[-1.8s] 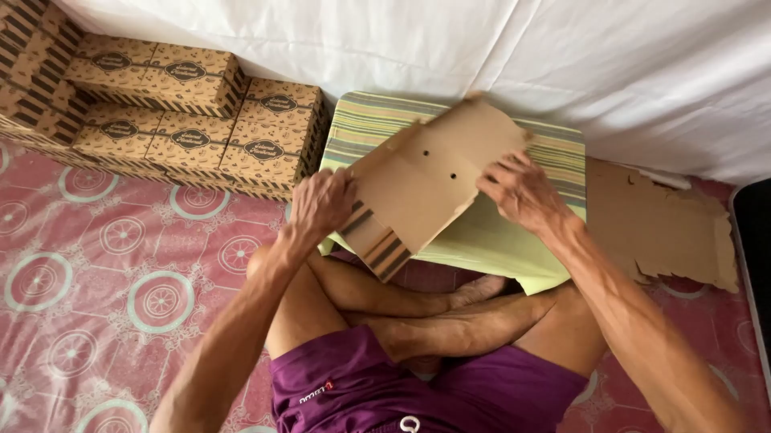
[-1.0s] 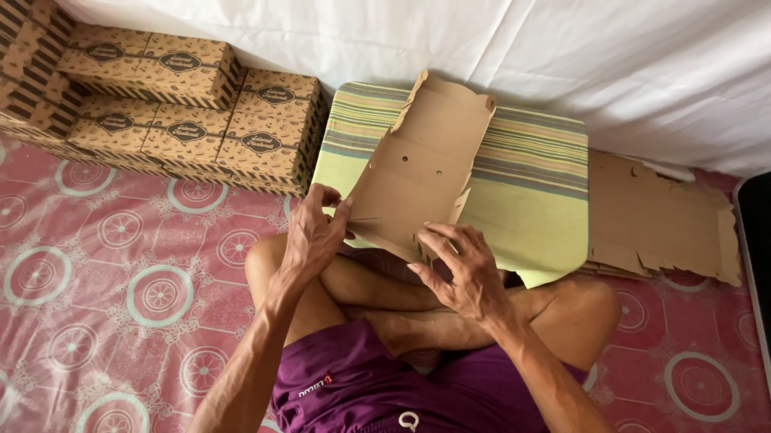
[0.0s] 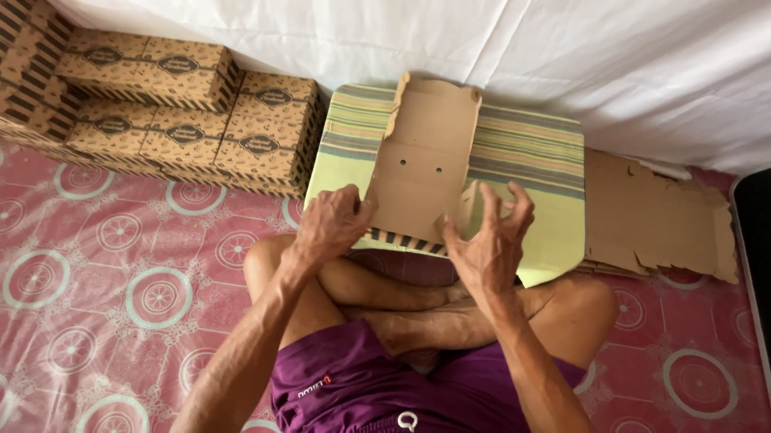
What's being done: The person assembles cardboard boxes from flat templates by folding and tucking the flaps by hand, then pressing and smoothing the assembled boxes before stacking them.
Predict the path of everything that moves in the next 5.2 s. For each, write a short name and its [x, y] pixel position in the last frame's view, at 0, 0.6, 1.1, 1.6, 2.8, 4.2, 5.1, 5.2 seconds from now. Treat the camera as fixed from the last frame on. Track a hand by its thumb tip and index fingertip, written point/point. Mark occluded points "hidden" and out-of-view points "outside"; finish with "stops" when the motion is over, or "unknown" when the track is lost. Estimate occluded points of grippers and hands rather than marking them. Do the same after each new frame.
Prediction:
brown cardboard box template with striped sides: [422, 166] [437, 164] [439, 163] [439, 163] [438, 164] [436, 164] [451, 168] [452, 168]
left hand: [371, 207]/[355, 218] [414, 223]/[401, 239] [403, 191]/[392, 214] [389, 229]/[378, 226] [404, 231]/[392, 229] [389, 212]/[395, 224] [404, 135]/[387, 148] [404, 139]/[390, 146]
right hand: [450, 219]/[482, 184] [453, 219]/[454, 200] [404, 243]/[413, 212] [404, 236]/[410, 212] [407, 232]/[415, 212] [400, 223]/[416, 210] [440, 251]/[444, 253] [445, 249]/[445, 246]

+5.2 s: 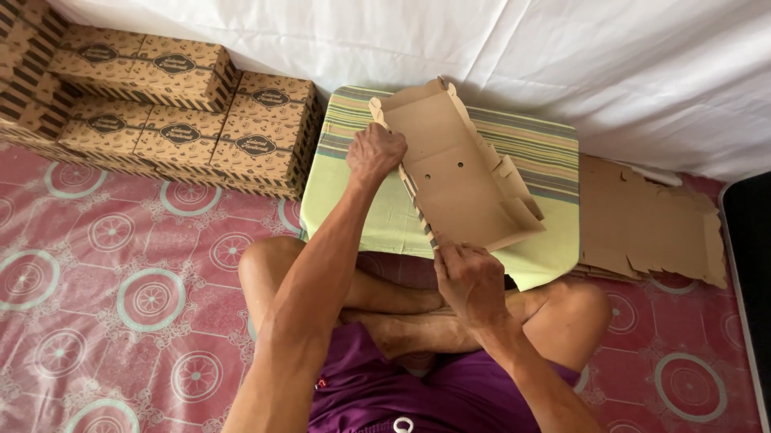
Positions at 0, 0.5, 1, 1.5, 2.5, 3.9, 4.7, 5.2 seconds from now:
brown cardboard box template with striped sides: [447, 170] [456, 167] [458, 166] [457, 167] [460, 169] [461, 172] [408, 155] [411, 153]
left hand: [399, 141]/[385, 147] [396, 142]/[394, 151] [397, 167]/[391, 179] [418, 195]/[408, 207] [416, 201]/[417, 213] [428, 193]/[416, 221] [357, 155]/[355, 159] [452, 207]/[433, 208]
right hand: [439, 250]/[440, 247] [434, 248]/[435, 232] [421, 204]/[423, 198] [425, 199]/[427, 201] [428, 201]/[428, 198] [424, 203]/[426, 206] [476, 215]/[476, 215] [453, 212]/[453, 230]

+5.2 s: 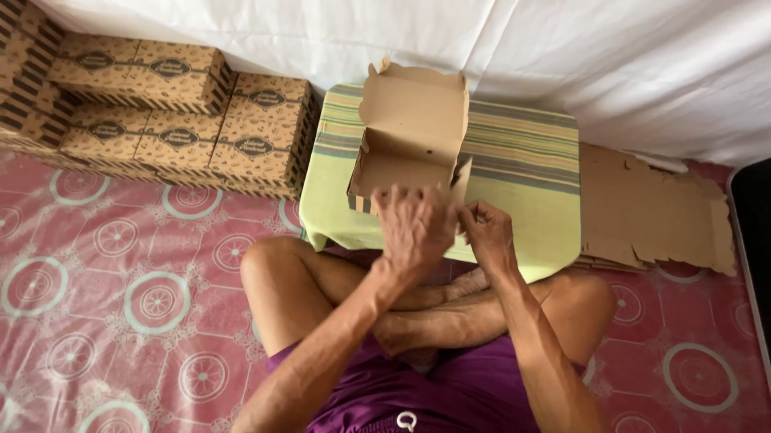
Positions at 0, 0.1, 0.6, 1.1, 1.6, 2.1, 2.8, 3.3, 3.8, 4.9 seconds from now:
left hand: [454, 203]/[434, 205] [449, 209]/[434, 221] [441, 212]/[428, 221] [442, 211]/[427, 220] [435, 213]/[425, 222] [439, 217]/[426, 222] [442, 222]/[426, 225] [435, 221]/[432, 220] [437, 189]/[427, 197] [447, 182]/[443, 184]
right hand: [456, 208]/[456, 226] [456, 210]/[455, 226] [454, 220]/[456, 229] [453, 222]/[455, 227] [450, 226]/[450, 231] [444, 224]/[445, 231] [442, 227]/[443, 233] [453, 223]/[445, 227] [462, 196]/[463, 205] [463, 186]/[464, 192]

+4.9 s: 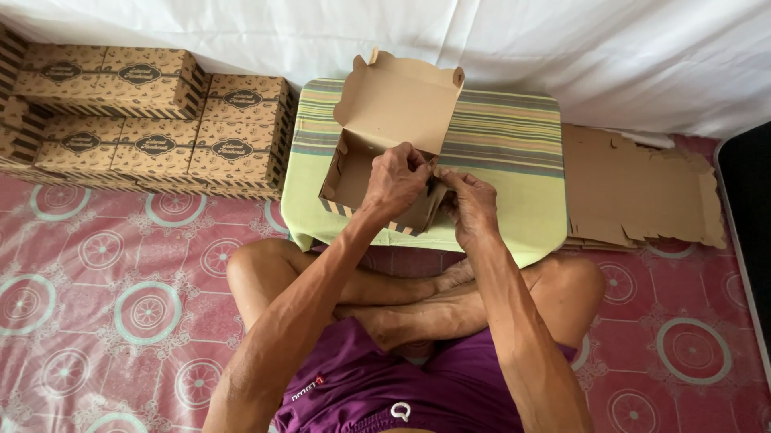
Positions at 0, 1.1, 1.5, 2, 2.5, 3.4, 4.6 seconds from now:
left hand: [426, 170]/[422, 172] [434, 172]/[431, 179] [429, 183]/[424, 187] [367, 153]/[339, 151] [358, 151]/[346, 148] [362, 158]/[351, 158] [363, 202]/[342, 203]
right hand: [443, 173]/[445, 179] [456, 169]/[447, 182] [449, 167]/[449, 192] [443, 175]/[447, 191] [447, 167]/[456, 177] [443, 163]/[454, 173] [433, 210]/[457, 216]

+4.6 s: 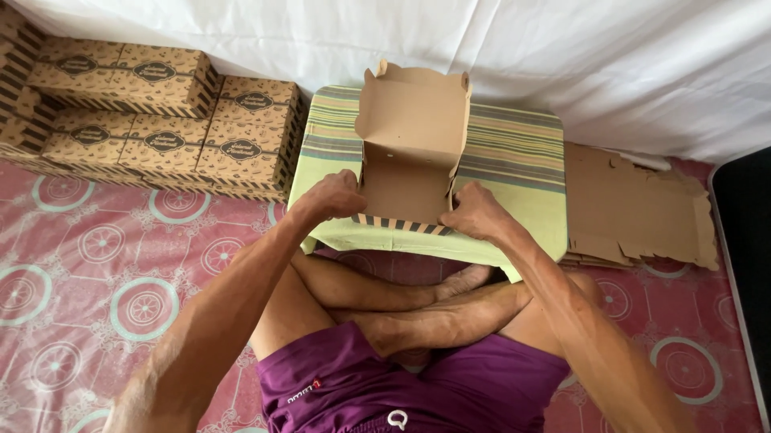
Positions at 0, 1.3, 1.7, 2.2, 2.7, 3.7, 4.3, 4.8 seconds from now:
brown cardboard box template with striped sides: [411, 154] [416, 163] [419, 160] [445, 165] [441, 173] [443, 167] [451, 173] [453, 172]
left hand: [370, 210]/[349, 209] [382, 183]/[367, 188] [375, 124]/[351, 131] [377, 128]/[356, 104] [382, 161]/[379, 127] [378, 161]/[386, 134] [391, 165]/[392, 131] [391, 168]/[380, 128]
right hand: [440, 220]/[463, 227] [457, 179]/[472, 189] [459, 162]/[477, 173] [487, 140]/[505, 124] [443, 133]/[440, 127] [479, 69]/[472, 66] [396, 152]/[406, 138] [392, 152]/[396, 148]

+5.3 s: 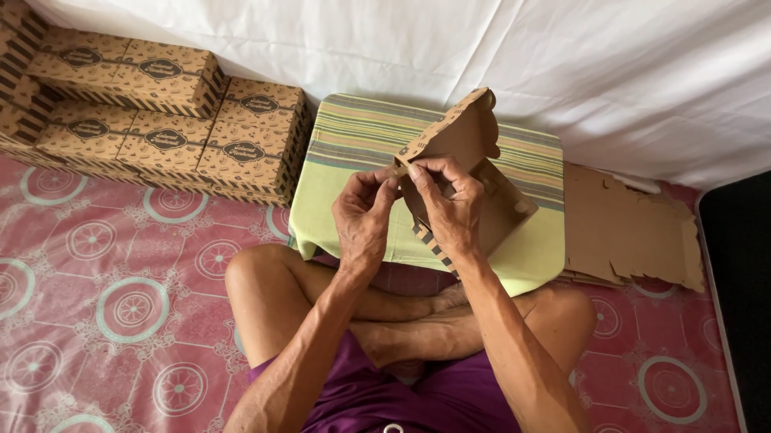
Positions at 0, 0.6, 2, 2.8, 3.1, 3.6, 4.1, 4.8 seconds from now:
left hand: [396, 178]/[393, 177] [394, 176]/[391, 177] [400, 176]/[398, 177] [402, 182]/[402, 149] [397, 178]/[392, 148] [393, 171]/[404, 154] [401, 174]/[410, 156] [411, 166]/[420, 161]

